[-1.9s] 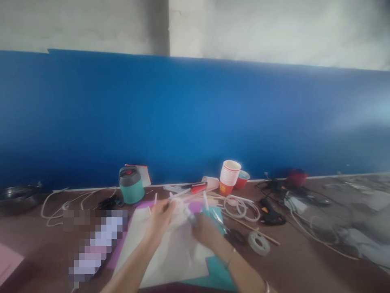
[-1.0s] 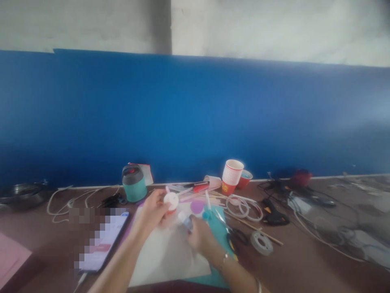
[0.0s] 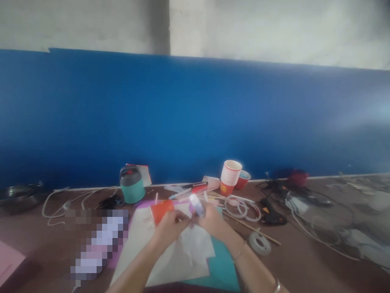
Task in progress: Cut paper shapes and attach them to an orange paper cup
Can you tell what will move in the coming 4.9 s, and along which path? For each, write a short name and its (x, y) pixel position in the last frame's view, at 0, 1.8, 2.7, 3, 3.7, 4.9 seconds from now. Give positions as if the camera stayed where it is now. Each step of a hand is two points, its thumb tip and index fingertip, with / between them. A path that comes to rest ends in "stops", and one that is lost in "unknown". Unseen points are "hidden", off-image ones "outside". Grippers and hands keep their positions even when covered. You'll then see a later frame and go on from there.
glue stick: (197, 205) (189, 210) (190, 209) (188, 211) (189, 210) (190, 208)
small paper ear cutout: (185, 218) (177, 202) (179, 202) (177, 203) hidden (179, 202)
left hand: (187, 220)/(190, 225) (177, 202)/(178, 205) stops
right hand: (195, 220)/(193, 215) (186, 212)/(184, 209) (186, 212)/(184, 208) (185, 213)/(183, 212) (186, 211)/(183, 207) (187, 211)/(184, 208)

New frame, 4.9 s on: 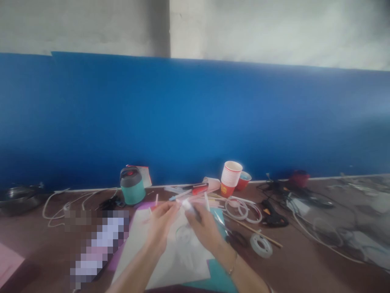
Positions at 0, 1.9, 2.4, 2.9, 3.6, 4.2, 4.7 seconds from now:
glue stick: (191, 209) hidden (240, 217) stops
small paper ear cutout: (179, 203) (183, 208) (187, 211) (190, 217) (197, 211) (194, 214) (193, 214)
left hand: (179, 203)/(180, 208) (187, 209)/(185, 215) (189, 213)/(188, 221) (184, 224)/(188, 222) (185, 223)/(183, 226) (194, 217)/(185, 222) (194, 217)/(186, 222)

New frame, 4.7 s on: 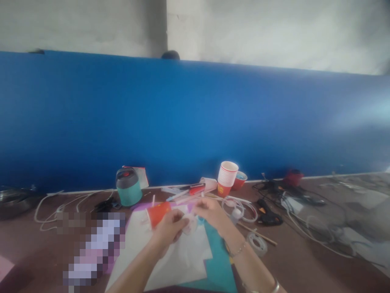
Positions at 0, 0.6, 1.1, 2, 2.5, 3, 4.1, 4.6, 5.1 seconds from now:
left hand: (190, 217)/(182, 222) (191, 217)/(182, 222) (191, 218)/(184, 222) (191, 216)/(188, 220) (190, 214)/(186, 221) (188, 213)/(184, 220) (188, 212)/(184, 219) (188, 212)/(183, 219) (186, 216)/(184, 215)
right hand: (195, 210)/(194, 211) (193, 213)/(194, 209) (193, 214)/(194, 209) (194, 213)/(192, 204) (191, 213)/(193, 219) (190, 212)/(194, 217) (191, 211)/(193, 216) (189, 211)/(193, 216) (205, 199)/(203, 206)

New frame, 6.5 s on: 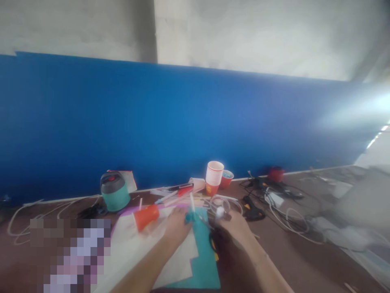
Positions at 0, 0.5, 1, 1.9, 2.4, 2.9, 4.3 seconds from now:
glue stick: (221, 213) (210, 213) (205, 224) (206, 228) (221, 206) (225, 186) (195, 200)
teal glue stick cap: (190, 217) (191, 218) (190, 220) (192, 224) (215, 193) (228, 176) (190, 195)
left hand: (189, 222)/(190, 217) (195, 223)/(196, 213) (192, 225)/(195, 215) (193, 229)/(199, 221) (191, 216)/(194, 206) (199, 220)/(200, 223) (171, 222)/(178, 224)
right hand: (219, 219)/(220, 217) (214, 221)/(211, 213) (208, 230)/(203, 222) (203, 230)/(200, 226) (222, 207)/(216, 207) (223, 188)/(226, 191) (186, 206)/(185, 207)

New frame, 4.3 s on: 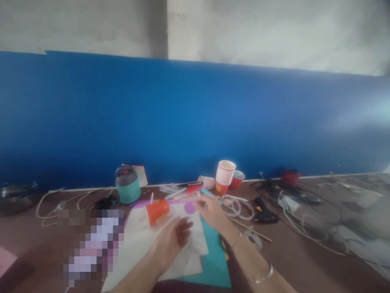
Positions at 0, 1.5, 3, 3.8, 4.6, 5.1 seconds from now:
orange paper cup: (157, 212) (157, 212) (160, 209) (176, 212) (181, 225) (177, 219)
round white paper cutout: hidden (184, 229) (190, 207) (197, 198) (194, 198) (191, 203)
small paper ear cutout: hidden hidden hidden (205, 193) (203, 193) (197, 196)
left hand: (181, 218)/(188, 221) (171, 216)/(178, 225) (162, 207)/(161, 204) (163, 215)/(172, 212) (180, 219)/(184, 219) (169, 218)/(172, 222)
right hand: (196, 203)/(195, 205) (198, 231)/(193, 225) (192, 208)/(198, 216) (199, 199)/(204, 208) (198, 199)/(201, 209) (193, 202)/(194, 212)

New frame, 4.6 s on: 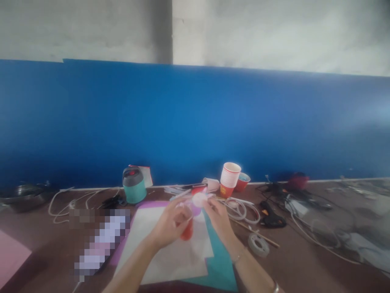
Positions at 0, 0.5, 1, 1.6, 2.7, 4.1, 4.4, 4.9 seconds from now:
orange paper cup: (186, 226) (182, 221) stops
round white paper cutout: (199, 199) (196, 205) (193, 207) (192, 205) (186, 194) (187, 196) (183, 199) (183, 198)
small paper ear cutout: (208, 195) (202, 198) (199, 198) (199, 198) (191, 184) (189, 187) (188, 192) (187, 192)
left hand: (186, 220)/(190, 221) (175, 219)/(177, 223) (175, 211)/(175, 212) (178, 208)/(180, 210) (185, 207)/(185, 212) (179, 205)/(179, 206) (181, 205)/(182, 203) (182, 207)/(185, 206)
right hand: (203, 201)/(207, 211) (198, 204)/(199, 214) (196, 205)/(196, 216) (195, 204)/(195, 211) (188, 194)/(187, 199) (189, 198)/(186, 198) (188, 202)/(186, 205) (188, 201)/(187, 202)

